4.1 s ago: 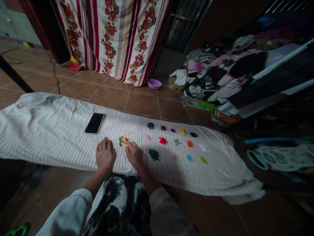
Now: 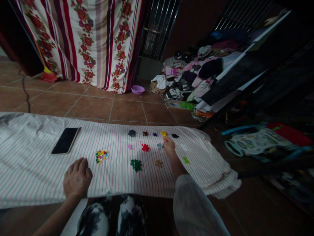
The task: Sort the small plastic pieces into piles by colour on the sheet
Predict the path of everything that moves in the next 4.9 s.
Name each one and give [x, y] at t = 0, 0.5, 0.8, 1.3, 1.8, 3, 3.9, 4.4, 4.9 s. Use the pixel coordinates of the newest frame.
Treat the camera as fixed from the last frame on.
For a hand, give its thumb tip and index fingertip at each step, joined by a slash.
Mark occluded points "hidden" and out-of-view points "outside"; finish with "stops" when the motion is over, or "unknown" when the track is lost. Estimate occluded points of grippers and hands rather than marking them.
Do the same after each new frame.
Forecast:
small yellow plastic piece: hidden hidden hidden hidden hidden hidden [104, 155] [109, 153] [111, 153]

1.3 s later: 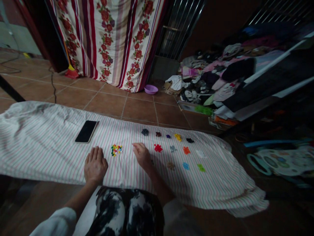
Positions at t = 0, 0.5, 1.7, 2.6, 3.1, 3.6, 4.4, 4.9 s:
small yellow plastic piece: hidden hidden hidden [119, 150] [124, 149] [126, 149] [143, 142] [177, 136]
right hand: [137, 149]/[132, 145] [123, 152]/[121, 150] [124, 151]/[121, 148] [121, 152]/[119, 150] [125, 151]/[124, 150] [126, 151]/[125, 150] [143, 145]/[141, 143] [178, 139]/[177, 137]

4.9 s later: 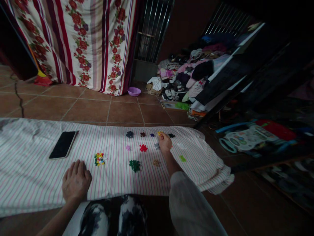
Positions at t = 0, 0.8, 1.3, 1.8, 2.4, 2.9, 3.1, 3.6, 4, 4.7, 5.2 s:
small red plastic piece: hidden hidden hidden hidden [103, 153] [103, 154] [104, 151] [123, 143] [141, 144] [141, 144] hidden
right hand: [160, 136]/[159, 134] [161, 136]/[159, 135] [160, 135]/[158, 133] [128, 142]/[124, 141] [106, 154]/[103, 153] [104, 155]/[104, 155] [104, 154]/[105, 154] [125, 145]/[126, 144] [142, 145]/[141, 144] [141, 144]/[139, 144] [109, 160]/[104, 157]

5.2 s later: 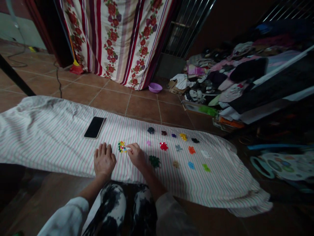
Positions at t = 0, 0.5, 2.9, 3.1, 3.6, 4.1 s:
small white plastic piece: hidden [127, 146] [211, 156] [210, 155] [210, 156] [209, 152]
right hand: [130, 150]/[126, 147] [129, 149]/[127, 147] [209, 159]/[210, 155] [210, 157]/[210, 153] [209, 158]/[211, 153] [211, 152]/[212, 149]

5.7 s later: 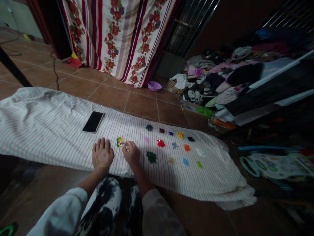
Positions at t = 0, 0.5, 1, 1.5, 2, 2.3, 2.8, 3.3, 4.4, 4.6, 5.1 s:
small light blue plastic piece: [123, 144] [125, 144] [138, 148] [190, 167] [188, 164] [188, 164] hidden hidden hidden hidden hidden
right hand: [125, 147]/[124, 145] [127, 147]/[126, 144] [140, 151]/[138, 148] [191, 170]/[189, 166] [191, 167]/[188, 163] [191, 169]/[189, 164] [192, 171]/[191, 167] [175, 166]/[173, 159] [124, 147]/[121, 145] [124, 147]/[121, 144] [126, 144]/[123, 140]

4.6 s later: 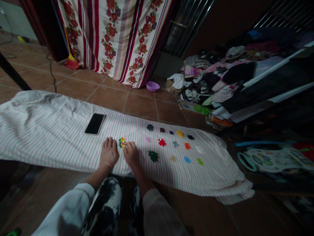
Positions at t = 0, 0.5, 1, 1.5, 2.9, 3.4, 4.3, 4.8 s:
small dark green plastic piece: hidden hidden [124, 142] [126, 142] [151, 145] [158, 152] [147, 156] [147, 155]
right hand: [126, 147]/[123, 145] [128, 144]/[126, 140] [127, 143]/[125, 141] [128, 143]/[127, 142] [153, 149]/[150, 144] [161, 156]/[156, 152] [146, 155]/[144, 155] [145, 154]/[143, 154]

